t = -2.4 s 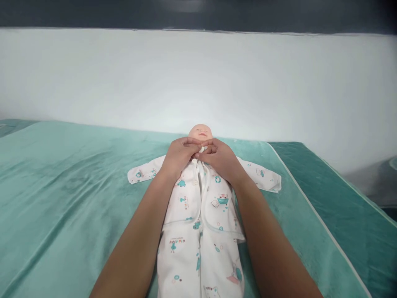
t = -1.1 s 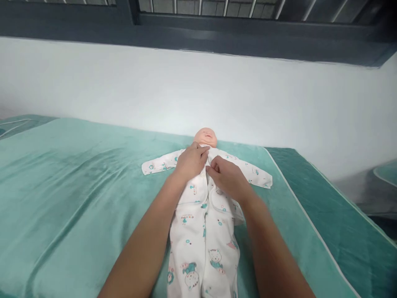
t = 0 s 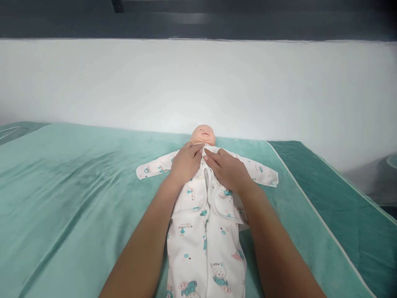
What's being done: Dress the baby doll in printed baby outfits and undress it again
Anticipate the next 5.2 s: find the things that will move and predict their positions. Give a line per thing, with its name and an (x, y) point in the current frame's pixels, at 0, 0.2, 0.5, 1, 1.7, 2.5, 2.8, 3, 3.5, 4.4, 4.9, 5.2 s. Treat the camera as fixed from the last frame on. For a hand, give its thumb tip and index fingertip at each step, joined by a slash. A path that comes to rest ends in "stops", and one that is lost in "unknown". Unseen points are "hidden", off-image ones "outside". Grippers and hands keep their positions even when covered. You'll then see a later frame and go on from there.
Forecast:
left hand: (200, 150)/(206, 146) (199, 150)/(206, 145) (197, 152)/(207, 146) (200, 154)/(204, 155) (207, 160)/(204, 164) (207, 160)/(206, 162) (206, 160)/(204, 163) (205, 159)/(203, 162) (205, 159)/(203, 161) stops
right hand: (207, 158)/(203, 152) (208, 158)/(202, 152) (208, 159)/(199, 156) (210, 170)/(218, 173) (214, 166)/(220, 173) (219, 172)/(221, 175) (218, 170)/(220, 173) (219, 166)/(221, 168) (213, 163)/(215, 166) (207, 164)/(209, 160) (207, 166)/(208, 159) (203, 169)/(208, 161)

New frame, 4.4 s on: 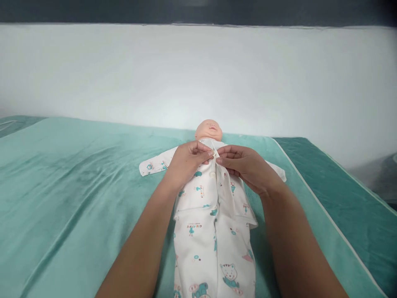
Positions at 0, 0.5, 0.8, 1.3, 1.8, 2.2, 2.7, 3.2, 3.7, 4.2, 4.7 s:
left hand: (217, 153)/(212, 157) (215, 154)/(211, 157) (216, 155)/(212, 157) (214, 153)/(215, 154) (219, 153)/(214, 148) (217, 153)/(214, 147) (214, 157)/(213, 152) (209, 160)/(209, 154) (213, 164)/(210, 171) (215, 178)/(208, 182) (218, 172)/(212, 173)
right hand: (216, 160)/(216, 156) (215, 163)/(216, 155) (211, 165)/(215, 156) (211, 167)/(215, 158) (210, 167)/(211, 154) (210, 169)/(210, 153) (210, 169)/(208, 152) (210, 169)/(206, 150) (221, 175)/(228, 177) (215, 175)/(232, 186) (211, 166)/(225, 181)

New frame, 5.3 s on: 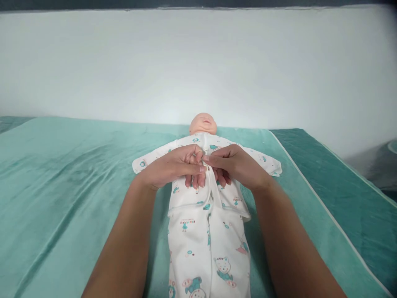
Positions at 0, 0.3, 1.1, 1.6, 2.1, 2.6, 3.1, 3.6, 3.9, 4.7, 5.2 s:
white baby shirt with teal prints: (208, 174) (208, 174) (208, 174) (207, 175) (208, 176) (203, 169) (206, 178) (206, 172) (205, 170) (206, 183) (206, 183)
left hand: (209, 169)/(199, 166) (211, 171)/(199, 169) (202, 173)/(200, 169) (200, 174)/(199, 168) (201, 184)/(204, 179) (170, 141)/(174, 137) (149, 170)/(150, 153) (130, 169)/(133, 155) (128, 168)/(130, 152) (134, 183)/(127, 169) (131, 190)/(131, 179)
right hand: (202, 162)/(217, 179) (207, 156)/(213, 170) (206, 159)/(211, 171) (205, 167)/(213, 172) (208, 160)/(207, 162) (199, 193)/(207, 207) (245, 160)/(245, 148) (275, 173)/(269, 162) (276, 171)/(270, 161) outside outside

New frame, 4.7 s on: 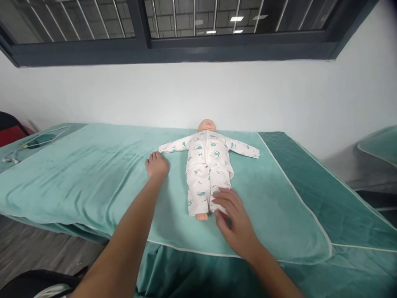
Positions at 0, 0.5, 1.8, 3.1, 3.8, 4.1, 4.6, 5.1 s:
left hand: (162, 159)/(157, 152) (161, 161)/(160, 158) stops
right hand: (220, 210)/(213, 201) (208, 211)/(203, 208) (214, 223)/(201, 216) (225, 223)/(225, 214) (228, 225)/(224, 217) (218, 217)/(212, 209) (218, 220)/(211, 217) (208, 218)/(207, 217)

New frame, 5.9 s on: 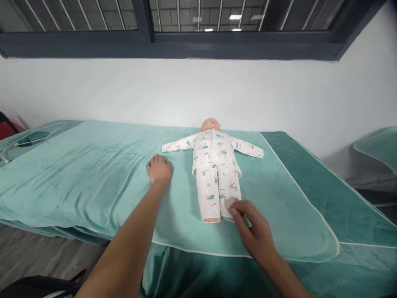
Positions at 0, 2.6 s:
left hand: (165, 161)/(164, 158) (115, 274)/(101, 254)
right hand: (235, 211)/(231, 211) (236, 252)/(226, 201)

